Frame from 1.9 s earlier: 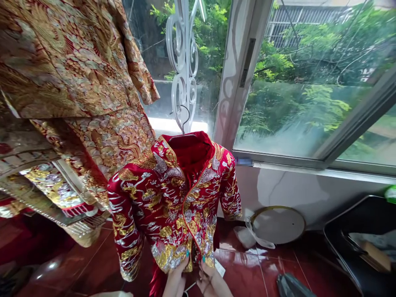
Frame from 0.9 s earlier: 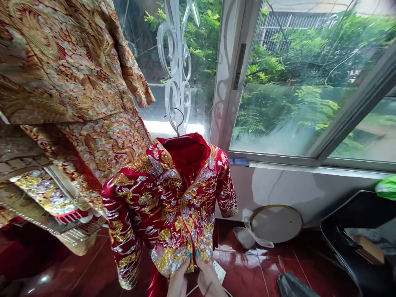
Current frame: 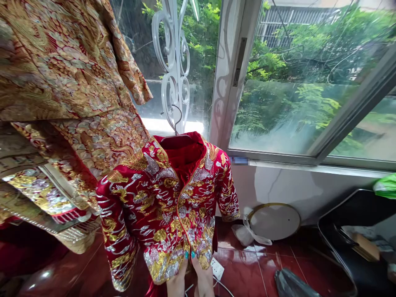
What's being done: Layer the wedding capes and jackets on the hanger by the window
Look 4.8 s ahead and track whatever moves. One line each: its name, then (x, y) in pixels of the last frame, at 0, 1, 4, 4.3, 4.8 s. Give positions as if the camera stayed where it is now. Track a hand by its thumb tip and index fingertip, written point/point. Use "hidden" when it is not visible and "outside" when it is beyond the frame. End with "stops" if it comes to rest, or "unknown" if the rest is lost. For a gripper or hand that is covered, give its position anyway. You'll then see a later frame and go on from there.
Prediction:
right hand: (194, 254)/(196, 249) (196, 260)/(194, 267) (180, 248)/(183, 257) (175, 252)/(182, 254) unknown

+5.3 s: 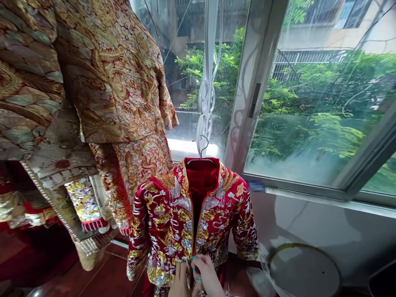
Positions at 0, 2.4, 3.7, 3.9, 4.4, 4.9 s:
red embroidered wedding jacket: (192, 227) (194, 215) (194, 222) (192, 221) (194, 221) (195, 219)
left hand: (188, 274)/(191, 264) (147, 194)/(131, 189) (133, 216)/(130, 209) (122, 212)/(120, 211) (124, 220)/(120, 220) (175, 189)/(163, 172)
right hand: (190, 254)/(195, 262) (233, 168)/(229, 171) (240, 194)/(243, 179) (240, 194)/(239, 184) (240, 184)/(236, 178) (220, 175)/(222, 162)

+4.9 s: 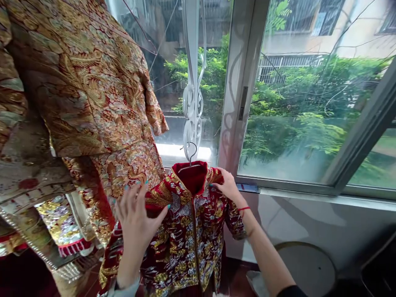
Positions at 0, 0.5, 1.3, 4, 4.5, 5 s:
left hand: (164, 205)/(148, 187) (180, 197)/(163, 179) (211, 240)/(209, 224) unknown
right hand: (212, 182)/(215, 169) (222, 177)/(214, 178) (232, 209)/(238, 184) unknown

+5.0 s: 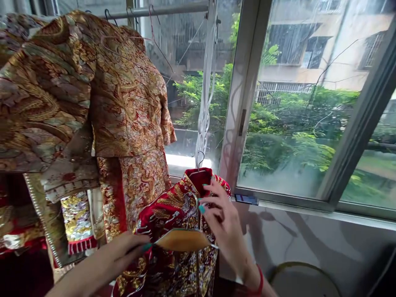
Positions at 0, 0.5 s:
wooden hanger with black arms: (183, 239) (217, 201)
left hand: (152, 243)/(157, 241) (193, 206)/(194, 214)
right hand: (205, 209)/(207, 182) (216, 168)/(209, 165)

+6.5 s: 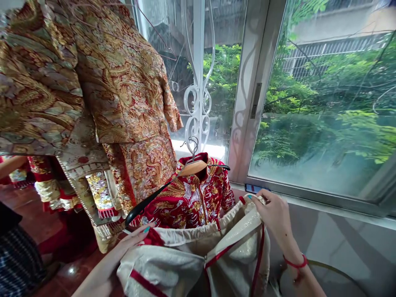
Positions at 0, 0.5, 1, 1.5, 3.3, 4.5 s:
wooden hanger with black arms: (192, 167) (192, 167) (192, 167) (192, 167) (207, 164) (200, 164)
cream skirt with red trim: (201, 260) (183, 251) (164, 262) (171, 262) hidden (147, 225)
left hand: (151, 228)/(153, 226) (136, 222)/(145, 220) (154, 197)/(157, 201) (170, 254)/(158, 224) unknown
right hand: (250, 195)/(254, 203) (229, 184)/(232, 191) (201, 215)/(204, 203) (178, 227)/(178, 233) (223, 163)/(215, 156) (220, 161)/(209, 153)

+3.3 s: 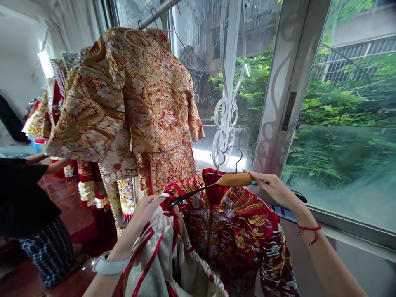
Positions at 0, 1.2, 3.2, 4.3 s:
wooden hanger with black arms: (234, 179) (227, 179) (216, 186) (220, 181)
cream skirt with red trim: hidden (171, 243) (222, 242) (229, 257)
right hand: (254, 180)/(244, 172) (253, 179)/(239, 168) (306, 213)/(294, 206) (338, 237)/(321, 226)

